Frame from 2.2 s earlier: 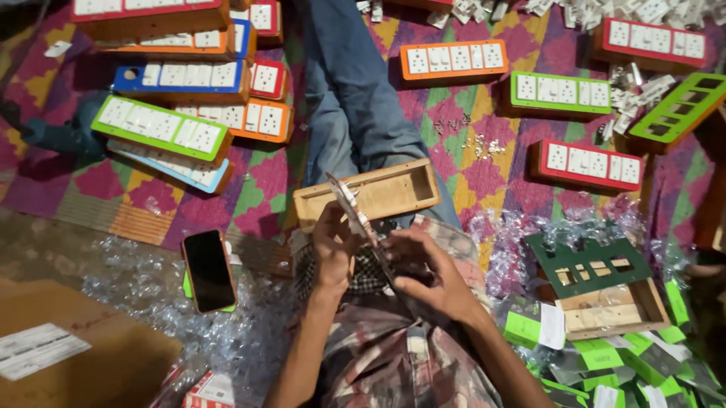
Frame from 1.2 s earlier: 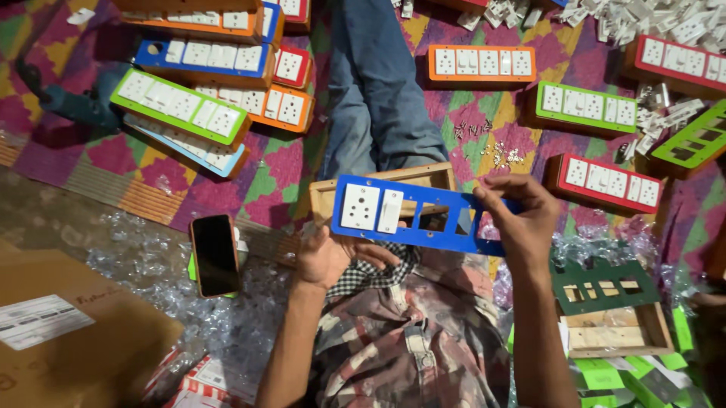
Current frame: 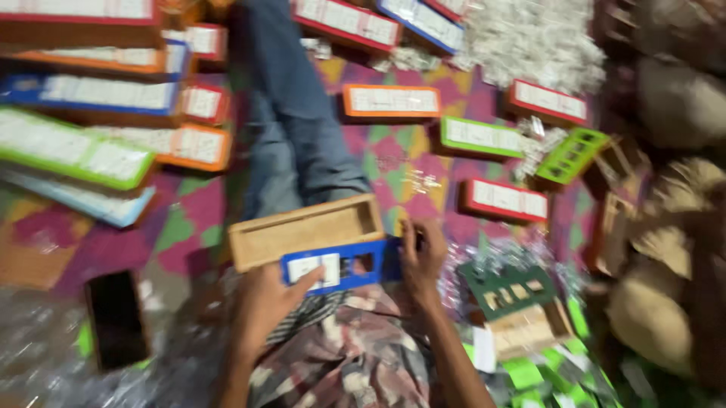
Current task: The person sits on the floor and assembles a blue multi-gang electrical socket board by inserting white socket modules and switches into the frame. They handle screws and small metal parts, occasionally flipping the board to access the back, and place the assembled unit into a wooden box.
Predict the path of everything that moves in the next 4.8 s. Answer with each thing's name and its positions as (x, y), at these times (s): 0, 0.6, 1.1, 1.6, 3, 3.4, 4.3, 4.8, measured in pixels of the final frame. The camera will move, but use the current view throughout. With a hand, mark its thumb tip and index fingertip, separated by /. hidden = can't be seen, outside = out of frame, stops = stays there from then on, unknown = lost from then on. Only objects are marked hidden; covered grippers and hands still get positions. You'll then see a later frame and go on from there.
blue socket faceplate: (343, 265) (355, 265) (352, 253) (359, 273) (362, 272) (359, 266) (356, 270) (364, 270)
white switch module: hidden hidden (430, 59) (424, 151) hidden hidden hidden hidden
white switch module: hidden hidden hidden hidden hidden hidden (383, 245) (359, 277)
left hand: (321, 269)/(295, 251) (304, 273)/(284, 236) (277, 248)/(270, 235) (331, 303)/(315, 249) (336, 288)/(314, 252) (329, 281)/(311, 249) (335, 293)/(330, 242) (340, 302)/(335, 249)

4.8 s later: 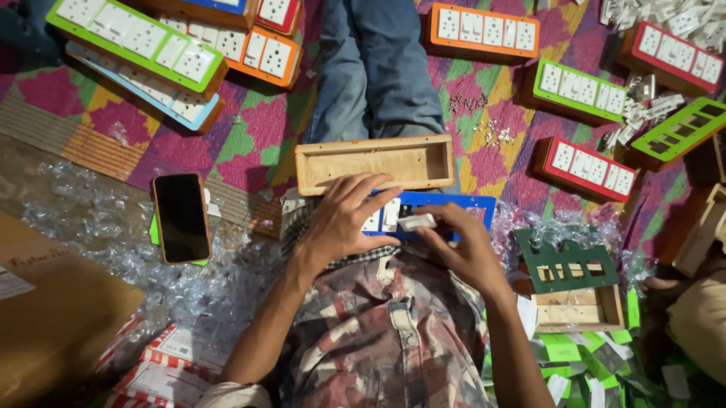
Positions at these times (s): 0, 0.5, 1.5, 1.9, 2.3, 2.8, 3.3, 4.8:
blue socket faceplate: (424, 215) (421, 214) (424, 224) (425, 219) (420, 218) (405, 236) (403, 239) (403, 181)
white switch module: (416, 222) (405, 217) (406, 228) (403, 227) (401, 222) (391, 236) (391, 237) (380, 190)
left hand: (392, 243)/(399, 188) (393, 243)/(398, 191) (394, 248)/(394, 200) (394, 240)/(392, 199) (386, 233)/(379, 191) (378, 236)/(372, 204) (382, 246)/(382, 207) (374, 214)/(364, 159)
right hand: (422, 232)/(419, 209) (411, 229)/(419, 204) (410, 246)/(416, 220) (413, 243)/(417, 224) (406, 240)/(419, 205) (401, 266)/(403, 219) (400, 269)/(404, 222) (455, 143)/(458, 131)

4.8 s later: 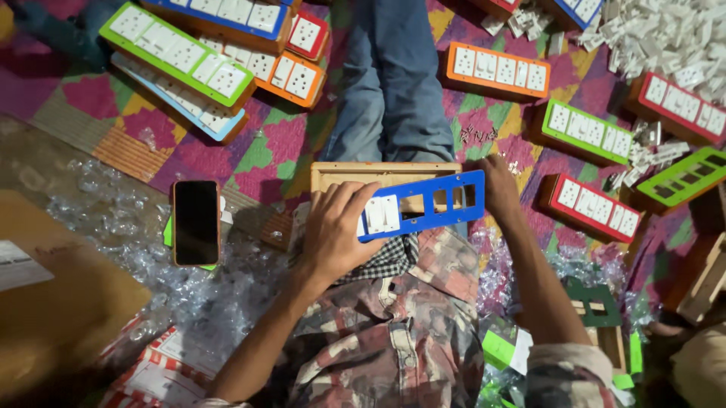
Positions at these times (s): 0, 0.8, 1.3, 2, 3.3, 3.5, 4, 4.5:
blue socket faceplate: (413, 206) (415, 211) (412, 208) (405, 202) (415, 197) (418, 193) (433, 186) (418, 188)
white switch module: (390, 213) (391, 210) (392, 208) (387, 210) (389, 200) (387, 199) (424, 223) (414, 214)
left hand: (382, 235)/(377, 182) (388, 228)/(382, 184) (386, 225)/(383, 181) (389, 223)/(382, 187) (383, 233)/(387, 185) (395, 242)/(385, 182) (392, 259)/(429, 208) (368, 229)/(435, 222)
right hand: (465, 173)/(469, 162) (450, 223)/(451, 213) (401, 206)/(400, 201) (400, 201)/(402, 194) (486, 177)/(489, 169) (535, 207)/(539, 197) (471, 188)/(487, 138) (467, 211)/(470, 195)

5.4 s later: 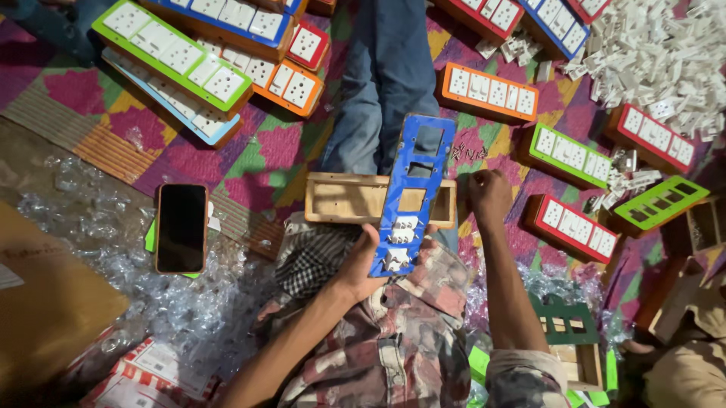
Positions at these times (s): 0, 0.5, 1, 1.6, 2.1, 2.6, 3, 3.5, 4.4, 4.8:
blue socket faceplate: (411, 197) (410, 195) (412, 197) (404, 197) (395, 198) (379, 186) stops
white switch module: (406, 223) (407, 218) (406, 222) (399, 221) (390, 220) (378, 207) stops
left hand: (364, 230)/(421, 218) (369, 226)/(422, 215) (374, 222)/(405, 217) (370, 218)/(399, 217) (361, 214)/(393, 210) (350, 202)/(384, 201) stops
right hand: (472, 173)/(476, 172) (452, 235)/(457, 229) (423, 233)/(429, 225) (415, 228)/(422, 227) (402, 226)/(413, 224) (389, 235)/(407, 213) (388, 230)/(400, 219) (389, 228)/(400, 218) (395, 226)/(402, 212) (395, 226)/(406, 212)

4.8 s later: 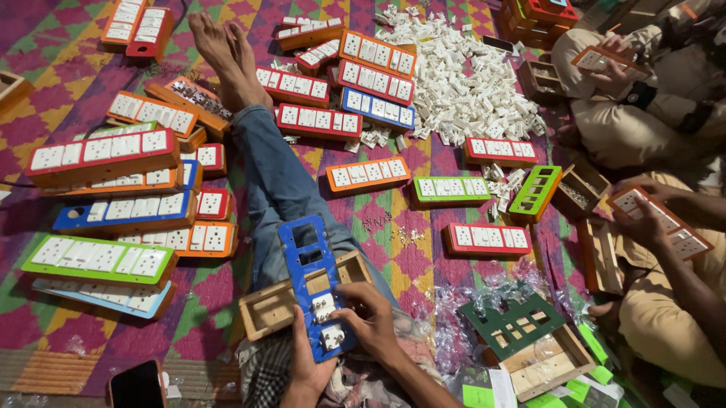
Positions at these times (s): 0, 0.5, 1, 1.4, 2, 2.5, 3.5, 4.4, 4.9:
blue socket faceplate: (316, 287) (316, 286) (317, 287) (317, 287) (312, 288) (306, 288) (302, 286) stops
white switch module: (322, 300) (321, 301) (322, 300) (324, 301) (318, 304) (312, 303) (310, 299) (306, 302) (305, 306)
left hand: (294, 309)/(325, 294) (295, 309)/(324, 294) (294, 309)/(324, 293) (295, 309)/(325, 294) (290, 310)/(327, 297) (285, 310)/(317, 295) (282, 310)/(310, 292) (279, 309)/(305, 292) (277, 313)/(303, 297)
right hand: (337, 312)/(340, 296) (335, 312)/(339, 295) (336, 313)/(342, 308) (334, 313)/(344, 305) (402, 144)/(398, 144) (332, 309)/(329, 283) (334, 323)/(333, 302) stops

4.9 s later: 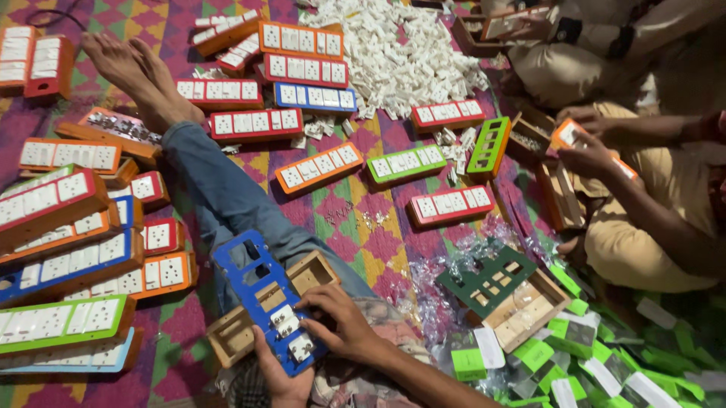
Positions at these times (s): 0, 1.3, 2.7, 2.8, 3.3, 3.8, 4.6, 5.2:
blue socket faceplate: (270, 300) (272, 300) (296, 292) (287, 301) (269, 316) stops
white switch module: (281, 315) (284, 317) (309, 314) (300, 321) (281, 331) (287, 333) stops
left hand: (253, 330)/(278, 306) (254, 333)/(281, 306) (304, 334)/(266, 312) (301, 330)/(273, 309) (284, 329)/(273, 320) (293, 330)/(278, 323) stops
right hand: (305, 324)/(302, 304) (306, 326)/(306, 312) (328, 338)/(323, 299) (324, 343)/(318, 302) (340, 224)/(339, 224) (331, 223)/(336, 222) (336, 222)/(338, 219) (334, 216)/(338, 213)

